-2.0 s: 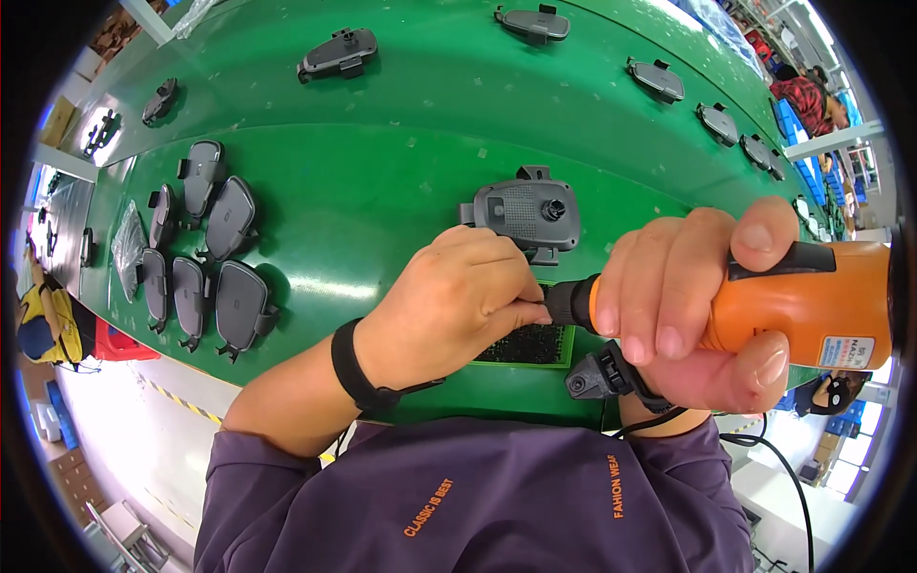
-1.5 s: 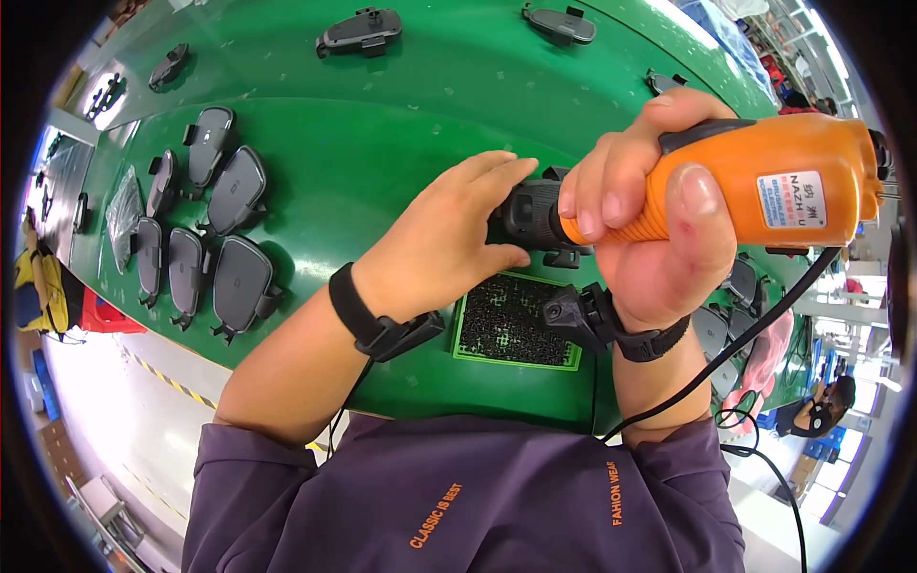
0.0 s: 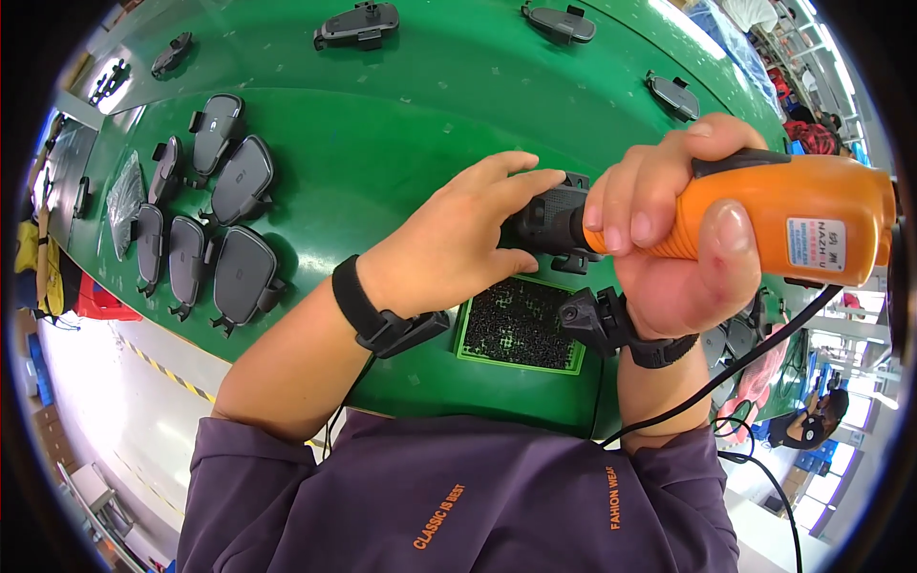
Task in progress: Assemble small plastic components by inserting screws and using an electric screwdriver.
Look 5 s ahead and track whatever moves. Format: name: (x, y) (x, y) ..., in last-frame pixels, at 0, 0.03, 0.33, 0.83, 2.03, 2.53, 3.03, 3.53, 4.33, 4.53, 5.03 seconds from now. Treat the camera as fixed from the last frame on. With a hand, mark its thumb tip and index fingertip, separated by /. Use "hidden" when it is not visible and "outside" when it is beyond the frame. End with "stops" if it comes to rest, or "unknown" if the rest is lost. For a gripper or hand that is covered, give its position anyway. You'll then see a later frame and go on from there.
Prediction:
orange electric screwdriver: (738, 215) (736, 214) (713, 208) (703, 207) (696, 215) (770, 309) (780, 308) (774, 310) (723, 144) (708, 138) (688, 130)
left hand: (535, 257)/(559, 195) (533, 256)/(556, 190) (529, 256)/(551, 185) (529, 251)/(549, 185) (526, 254)/(549, 193) (485, 333)/(490, 316) (531, 305)/(519, 305) (556, 298)/(561, 284) (538, 237)/(522, 185) (543, 237)/(524, 193) (542, 238)/(523, 194)
right hand: (755, 228)/(697, 118) (747, 223)/(687, 118) (699, 208)/(650, 120) (686, 210)/(641, 130) (702, 233)/(659, 150) (773, 395)/(770, 218) (761, 383)/(768, 235) (806, 382)/(814, 274) (698, 125)/(653, 70) (672, 120)/(636, 72) (620, 106)/(610, 94)

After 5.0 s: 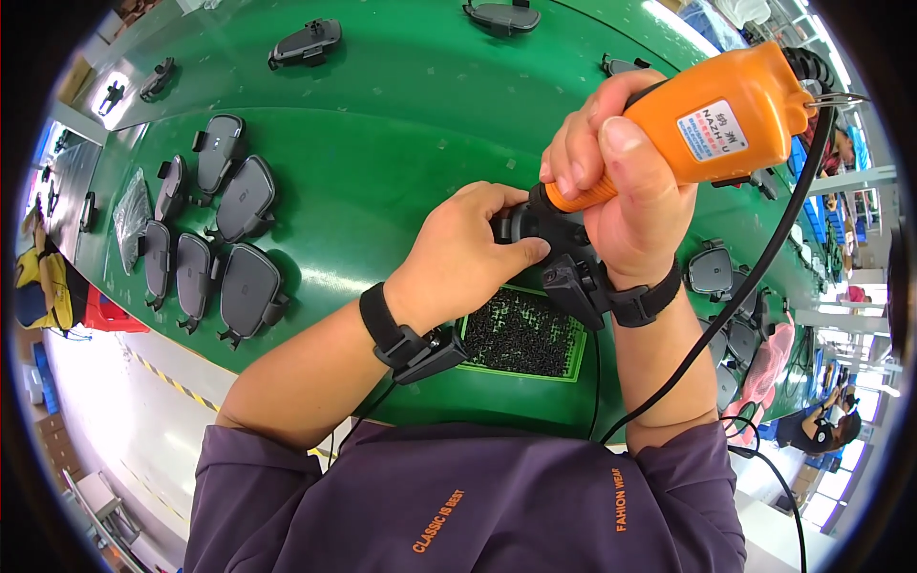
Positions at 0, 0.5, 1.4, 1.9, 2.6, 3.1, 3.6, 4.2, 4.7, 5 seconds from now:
orange electric screwdriver: (673, 138) (667, 138) (845, 379) (850, 365) (849, 350) (854, 383) (840, 367) (832, 345) (828, 348) (820, 351)
dark gray plastic phone holder: (546, 232) (542, 231) (563, 161) (397, 58) (416, 50) (451, 36) stops
dark gray plastic phone holder: (503, 17) (503, 17) (503, 17) (503, 17) (542, 20) (583, 232) (602, 247) stops
left hand: (541, 250)/(521, 208) (538, 249)/(520, 208) (528, 199)/(511, 122) (410, 35)/outside (492, 26)/(490, 16) (535, 198)/(539, 197) (542, 259)/(545, 220) (559, 340)/(558, 330) (617, 330)/(621, 314) (624, 350)/(627, 333)
right hand: (604, 119)/(595, 106) (598, 122)/(591, 112) (842, 396)/(843, 308) (842, 369)/(836, 300) (837, 349)/(826, 285) (845, 382)/(853, 294) (844, 371)/(846, 276) (835, 358)/(828, 261) (837, 382)/(822, 268) (835, 412)/(845, 310)

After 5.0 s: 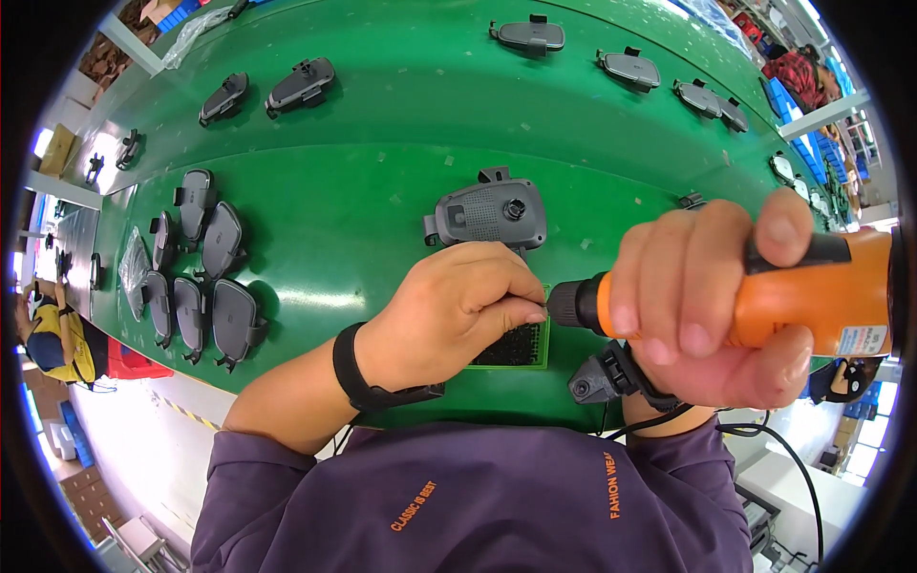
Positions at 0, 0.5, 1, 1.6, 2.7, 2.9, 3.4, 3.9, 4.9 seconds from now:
orange electric screwdriver: (745, 297) (738, 137) (680, 100) (664, 96) (793, 287) (779, 290) (728, 285) (711, 237) (609, 177)
dark gray plastic phone holder: (489, 216) (502, 214) (507, 214) (508, 207) (510, 219) (510, 219) (510, 219) (510, 219) (498, 220)
left hand: (534, 322)/(530, 304) (479, 257)/(496, 213) (477, 261)/(503, 216) (483, 252)/(503, 212) (486, 313)/(488, 301) (499, 293)/(514, 253) (511, 298)/(547, 249) (500, 275)/(515, 187) (494, 261)/(492, 191)
right hand: (796, 391)/(776, 224) (723, 112)/(682, 55) (623, 74)/(608, 54) (599, 84)/(597, 75) (770, 310)/(729, 156) (755, 324)/(705, 156) (770, 338)/(705, 146) (714, 242)/(637, 93) (511, 190)/(514, 145)

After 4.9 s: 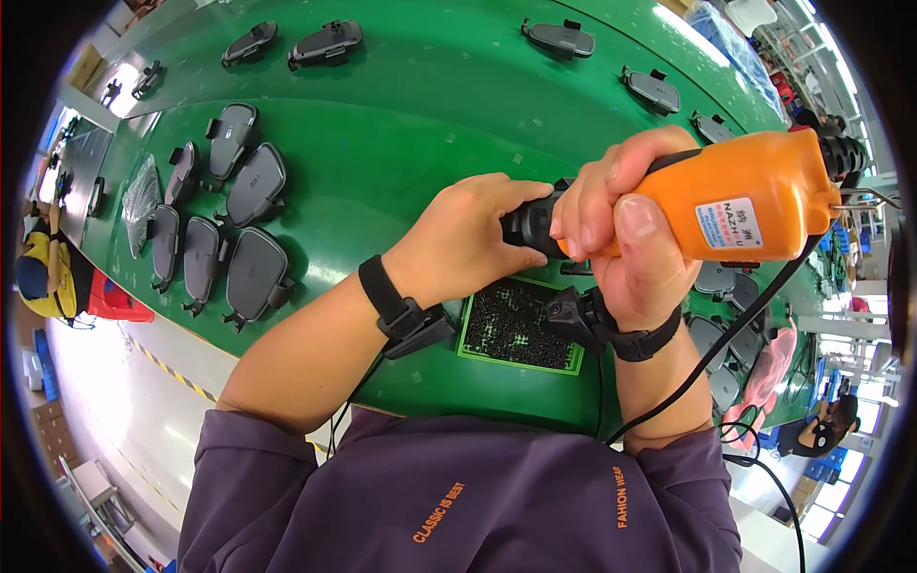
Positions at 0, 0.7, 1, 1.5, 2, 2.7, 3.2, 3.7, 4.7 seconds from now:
orange electric screwdriver: (695, 205) (686, 215) (777, 310) (811, 320) (806, 337) (798, 287) (762, 253) (752, 261) (801, 329)
dark gray plastic phone holder: (545, 223) (547, 223) (564, 225) stops
left hand: (534, 261)/(544, 195) (539, 261)/(544, 193) (521, 265)/(537, 210) (518, 327)/(522, 314) (573, 307)/(597, 286) (554, 271)/(596, 230) (534, 262)/(568, 233) (532, 259)/(567, 234) (545, 328)/(539, 317)
right hand: (623, 196)/(615, 158) (640, 207)/(628, 165) (778, 304)/(768, 191) (801, 321)/(791, 216) (819, 362)/(814, 245) (799, 288)/(784, 206) (733, 233)/(716, 194) (729, 252)/(711, 222) (791, 337)/(779, 256)

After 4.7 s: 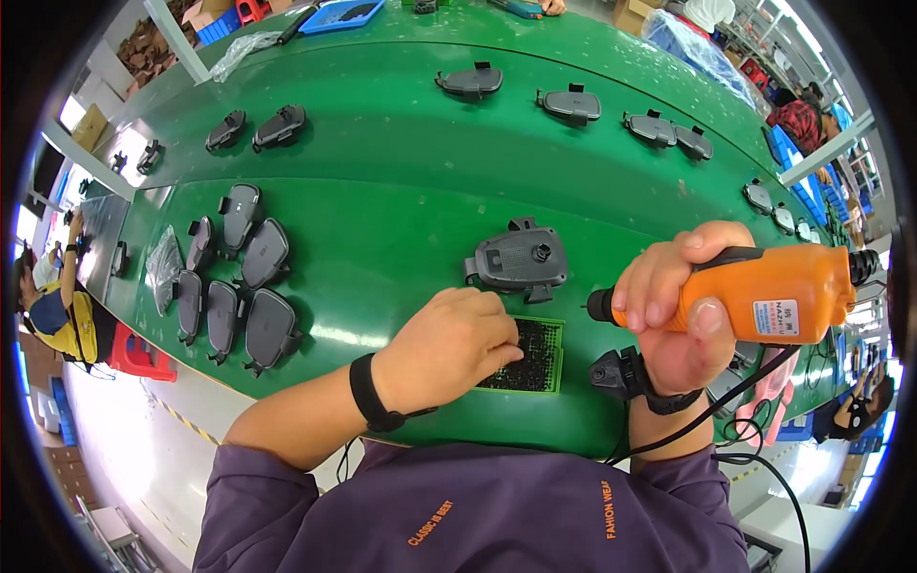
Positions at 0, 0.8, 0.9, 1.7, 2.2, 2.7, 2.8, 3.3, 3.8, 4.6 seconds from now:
orange electric screwdriver: (731, 297) (679, 296) (677, 298) (617, 161) (572, 152) (575, 152) (572, 146) (794, 307) (821, 326) (812, 311)
dark gray plastic phone holder: (519, 261) (519, 261) (519, 261) (518, 260) (508, 264) (513, 261) (503, 264) (536, 261) (521, 194) (436, 114)
left hand: (515, 352)/(508, 343) (518, 335)/(508, 325) (518, 335)/(507, 324) (509, 276)/(489, 228) (506, 282)/(493, 243) (509, 281)/(495, 242) (507, 282)/(491, 241) (500, 277)/(507, 229) (479, 216)/(475, 190) (401, 118)/(404, 98)
right hand: (714, 306)/(693, 235) (650, 336)/(638, 237) (644, 340)/(634, 239) (568, 154)/(559, 117) (505, 150)/(511, 135) (497, 159)/(511, 146) (505, 158)/(521, 142) (778, 313)/(764, 242) (801, 329)/(783, 255) (786, 313)/(773, 251)

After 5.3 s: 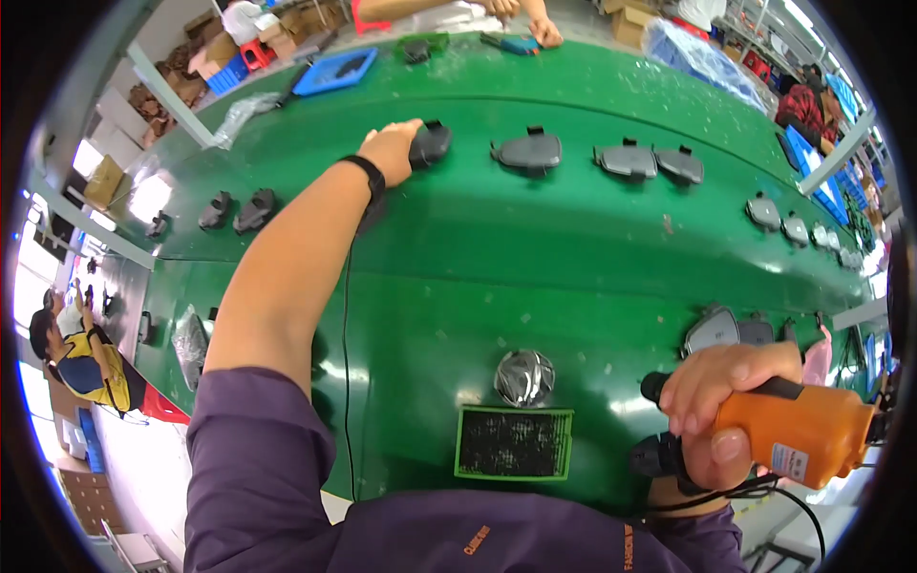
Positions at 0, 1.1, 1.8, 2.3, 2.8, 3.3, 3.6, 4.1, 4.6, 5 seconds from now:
orange electric screwdriver: (759, 420) (784, 455) (712, 458) (699, 473) (698, 430) (694, 387) (687, 396) (670, 411) (686, 383) (768, 466)
dark gray plastic phone holder: (426, 145) (522, 363) (528, 361) (528, 361) (539, 362) (541, 363) (542, 364) (544, 366) (535, 360) (535, 367)
left hand: (399, 161)/(413, 122) (507, 351)/(500, 326) (509, 436)/(512, 430) (558, 445)/(555, 434) (530, 405)/(545, 384) (518, 401)/(536, 373) unknown
right hand: (710, 443)/(747, 358) (768, 464)/(774, 359) (735, 489)/(706, 366) (732, 519)/(720, 422) (714, 460)/(691, 357) (681, 396)/(650, 331) (674, 408)/(656, 352) (660, 429)/(651, 367) (675, 404)/(652, 340) (750, 509)/(760, 381)

